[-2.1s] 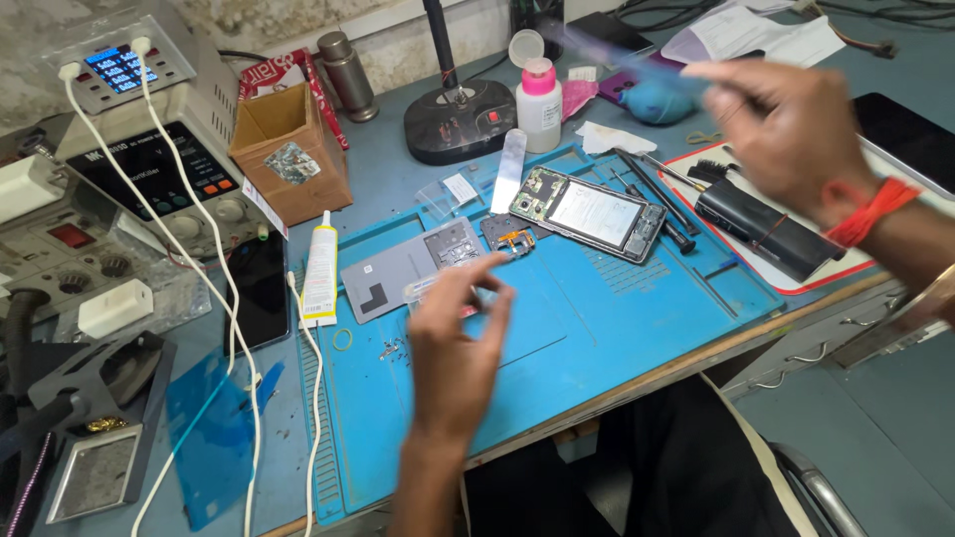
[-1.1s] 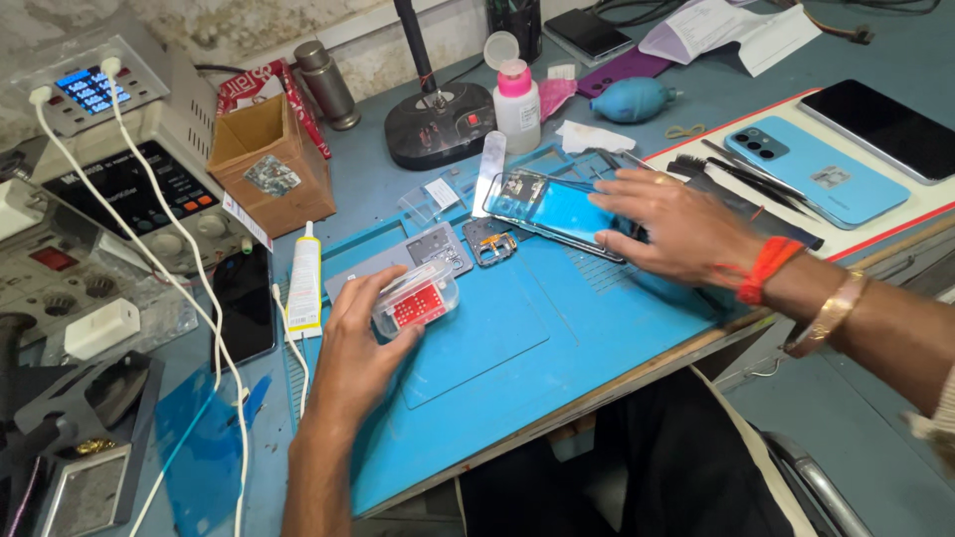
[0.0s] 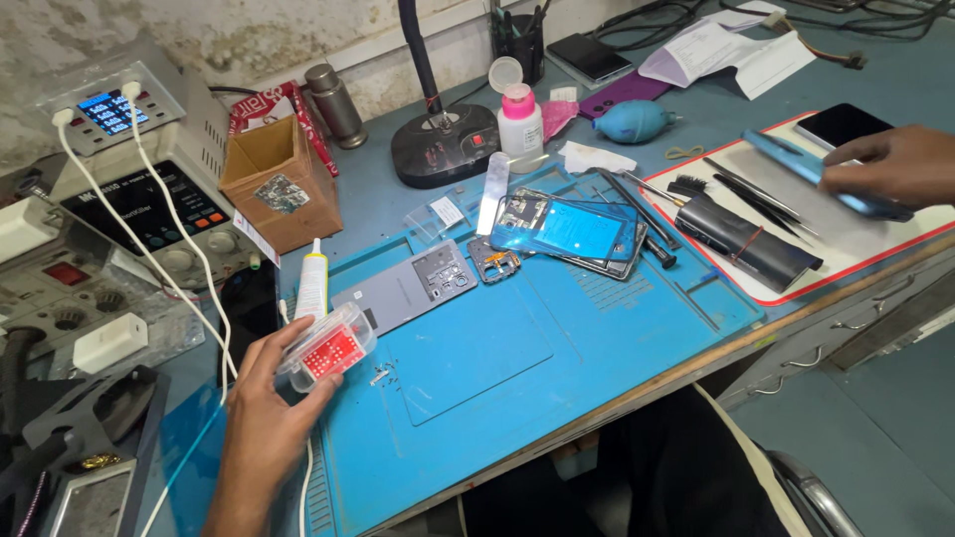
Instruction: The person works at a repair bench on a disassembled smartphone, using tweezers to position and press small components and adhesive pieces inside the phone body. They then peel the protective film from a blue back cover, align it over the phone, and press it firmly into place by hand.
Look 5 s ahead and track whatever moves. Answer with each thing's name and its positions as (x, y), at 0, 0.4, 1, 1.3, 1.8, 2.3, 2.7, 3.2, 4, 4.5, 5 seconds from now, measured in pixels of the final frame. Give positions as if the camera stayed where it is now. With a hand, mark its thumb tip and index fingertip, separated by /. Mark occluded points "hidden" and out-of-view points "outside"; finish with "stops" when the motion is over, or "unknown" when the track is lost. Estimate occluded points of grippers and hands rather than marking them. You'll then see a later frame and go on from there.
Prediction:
small clear plastic box: (328, 348) (313, 359) (314, 375) (302, 386) (309, 384) (308, 380) (317, 375) (317, 375) (317, 375) (309, 380) (309, 383)
red sheet of adhesive dots: (331, 354) (316, 362) (317, 381) (307, 393) stops
light blue phone body: (824, 176) (667, 186) (474, 339) (441, 321) (401, 285) (400, 286) (409, 276) stops
light blue back cover with grey inner side: (824, 172) (667, 181) (476, 334) (442, 315) (401, 280) (400, 279) (384, 253) (530, 345) (524, 357) stops
left hand: (336, 378)/(306, 319) (322, 391)/(292, 327) (322, 408)/(294, 344) (308, 417)/(285, 356) (346, 413)/(285, 334) (348, 392)/(278, 313) (384, 378)/(319, 300) (486, 406)/(462, 304) (402, 381)/(388, 342) (291, 417)/(283, 404) (307, 430)/(298, 403)
right hand: (801, 184)/(818, 163) (707, 240)/(685, 172) (539, 368)/(475, 307) (503, 344)/(442, 289) (461, 298)/(406, 264) (463, 286)/(405, 258) (450, 270)/(412, 251) (539, 301)/(534, 323) (575, 268)/(571, 256) (683, 181)/(678, 170) (636, 226)/(634, 180)

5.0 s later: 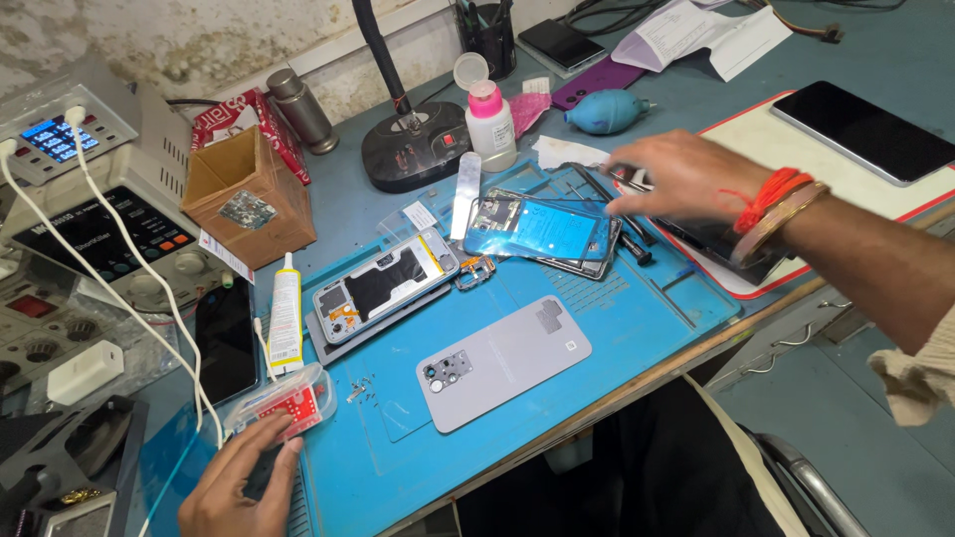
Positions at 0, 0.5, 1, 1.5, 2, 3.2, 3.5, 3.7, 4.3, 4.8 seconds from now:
translucent blue plastic cover film: (537, 228) (526, 227) (530, 232) (536, 212) (545, 157) (537, 222) stops
opened black phone: (546, 233) (537, 227) (540, 231) (544, 212) (549, 156) (537, 213) stops
silver tweezers: (724, 173) (724, 173) (724, 173) (724, 173) hidden hidden (722, 174) (721, 177) (614, 75) (517, 234)
left hand: (296, 445)/(284, 419) (300, 447)/(284, 412) (305, 445)/(284, 411) (307, 445)/(283, 414) (309, 443)/(285, 413) (303, 441)/(289, 411) (294, 435)/(284, 408) (289, 438)/(279, 410) (288, 416)/(266, 372) (281, 419)/(263, 403)
right hand: (615, 219)/(611, 171) (562, 283)/(534, 184) (559, 277)/(537, 198) (574, 247)/(538, 168) (589, 193)/(552, 123) (595, 201)/(576, 146) (709, 182)/(728, 169) (708, 182)/(728, 177) (614, 134)/(616, 95) (517, 247)/(521, 237)

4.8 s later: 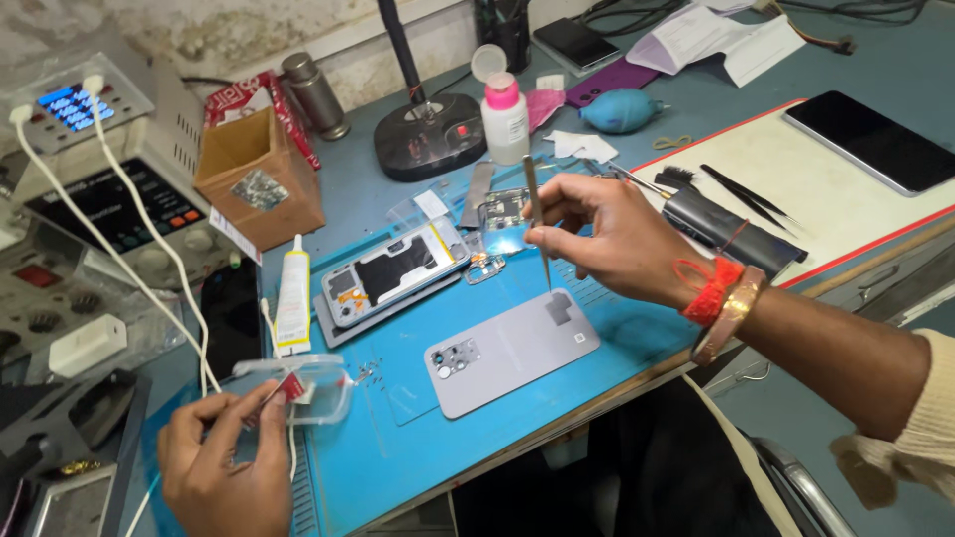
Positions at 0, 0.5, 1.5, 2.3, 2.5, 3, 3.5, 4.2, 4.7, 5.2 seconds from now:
small clear plastic box: (298, 388) (322, 396) stops
red sheet of adhesive dots: (288, 389) (292, 393) (469, 377) (469, 380) (472, 381) (473, 381) (463, 367) (469, 360) (470, 354) (472, 352)
silver tweezers: (537, 221) (531, 259) (561, 272) (495, 296) (486, 302) (489, 319) (535, 319) (524, 268) stops
left hand: (282, 401)/(266, 384) (290, 398)/(281, 386) (465, 367)/(465, 358) (466, 370)/(468, 361) (466, 373)/(469, 365) (471, 377)/(465, 345) (461, 359)/(463, 348) (460, 357)/(456, 336) stops
right hand: (529, 239)/(532, 230) (534, 270)/(535, 262) (563, 275)/(556, 270) (488, 336)/(495, 349) (486, 338)/(495, 355) (483, 347)/(497, 363) (508, 269)/(499, 313) (514, 272)/(503, 278) stops

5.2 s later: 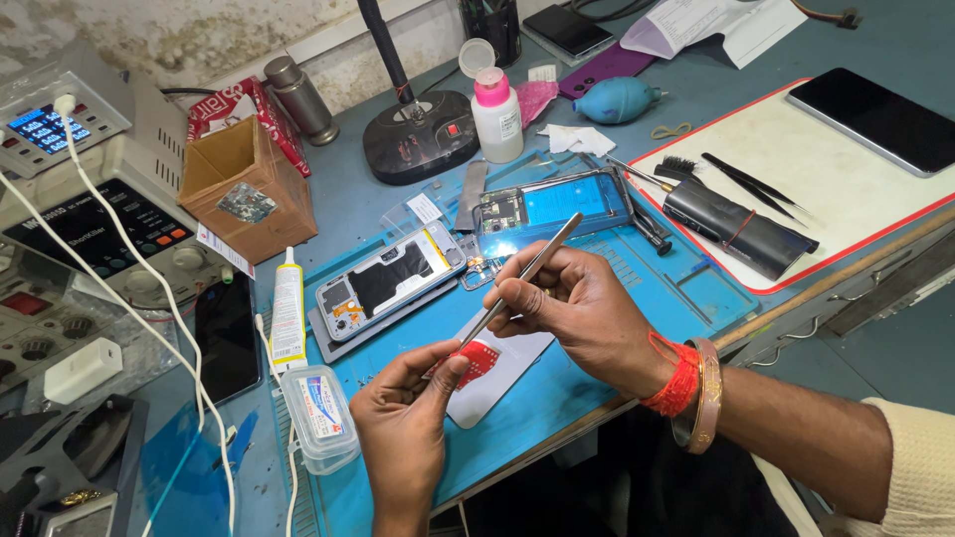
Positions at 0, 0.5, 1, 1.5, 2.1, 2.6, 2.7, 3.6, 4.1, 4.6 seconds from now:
red sheet of adhesive dots: (473, 361) (475, 362) (471, 362) (470, 363) (471, 364) (464, 368) (458, 370) (471, 381) stops
light blue phone body: (389, 279) (389, 279) (389, 279) (389, 279) (389, 279) (389, 279) (389, 279) (397, 272) (393, 259) (581, 303)
silver tweezers: (521, 279) (524, 279) (529, 295) (525, 295) (526, 293) (526, 289) (529, 284) (580, 236) (608, 216) (681, 202)
left hand: (460, 361)/(456, 344) (459, 361)/(454, 345) (448, 357)/(443, 344) (450, 359)/(444, 346) (451, 360)/(444, 345) (449, 364)/(439, 339) (442, 363)/(437, 340) (391, 323)/(386, 248) (392, 314)/(377, 230) (568, 359)/(546, 296)
right hand: (513, 283)/(499, 287) (514, 287)/(501, 287) (506, 321)/(499, 303) (500, 324)/(494, 307) (502, 317)/(498, 302) (503, 313)/(498, 298) (505, 308)/(501, 292) (547, 256)/(543, 245) (575, 232)/(569, 223) (641, 220)/(636, 207)

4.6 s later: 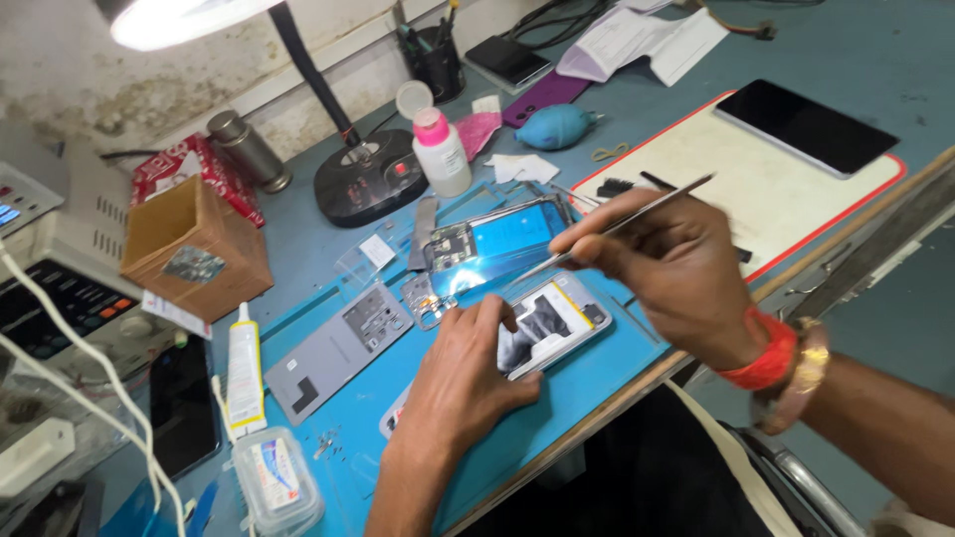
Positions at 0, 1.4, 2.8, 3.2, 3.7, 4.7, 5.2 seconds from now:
light blue phone body: (537, 331) (522, 332) stops
silver tweezers: (615, 228) (526, 361) (519, 354) (525, 340) (525, 341) stops
left hand: (534, 386)/(506, 325) (483, 420)/(458, 373) (488, 413)/(467, 372) (493, 412)/(473, 367) (494, 414)/(461, 361) (494, 414)/(467, 364) (494, 413)/(469, 366)
right hand: (580, 249)/(574, 235) (506, 385)/(489, 369) (506, 375)/(495, 358) (513, 362)/(502, 345) (513, 361)/(501, 343) (508, 366)/(495, 348) (507, 364)/(492, 346)

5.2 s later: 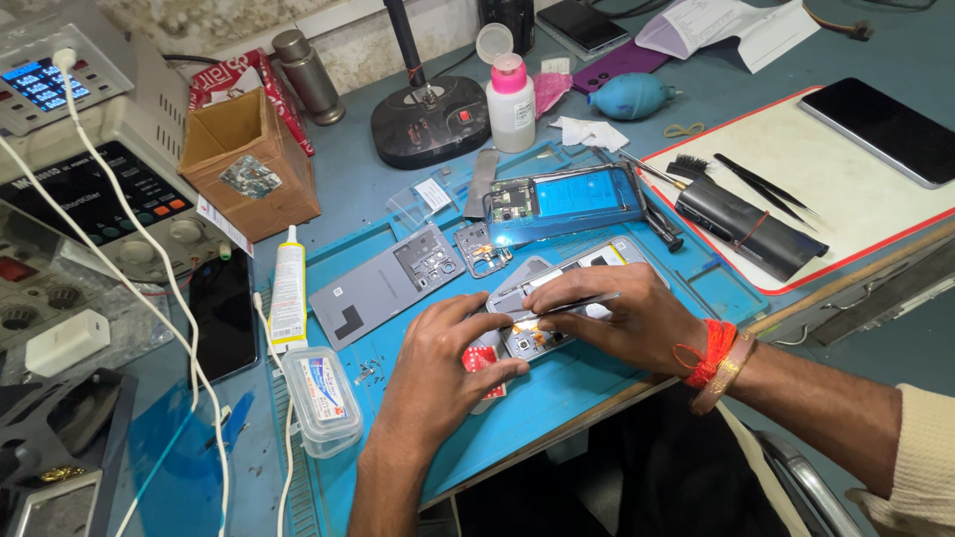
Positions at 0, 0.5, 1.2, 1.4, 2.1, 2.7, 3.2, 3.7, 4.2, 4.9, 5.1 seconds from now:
silver tweezers: (564, 306) (573, 292) (600, 263) (581, 265) (822, 217) (916, 91) (860, 99) (784, 131) (605, 254) (620, 259) (617, 260)
smartphone with lit screen: hidden hidden hidden hidden hidden (843, 152) (829, 166) (803, 172) stops
left hand: (526, 373)/(505, 324) (525, 371)/(508, 330) (599, 393)/(569, 342) (706, 434)/(687, 384) (856, 385)/(850, 360) (793, 333)/(728, 263) (500, 341)/(478, 300) (545, 377)/(509, 299) (540, 374)/(498, 297) stops
right hand: (549, 326)/(538, 306) (553, 320)/(543, 295) (571, 282)/(565, 260) (573, 277)/(569, 255) (827, 195)/(728, 237) (840, 133)/(832, 138) (790, 142)/(801, 152) (781, 129)/(750, 156) (577, 271)/(565, 267) (588, 267)/(581, 264) (586, 275)/(583, 263)

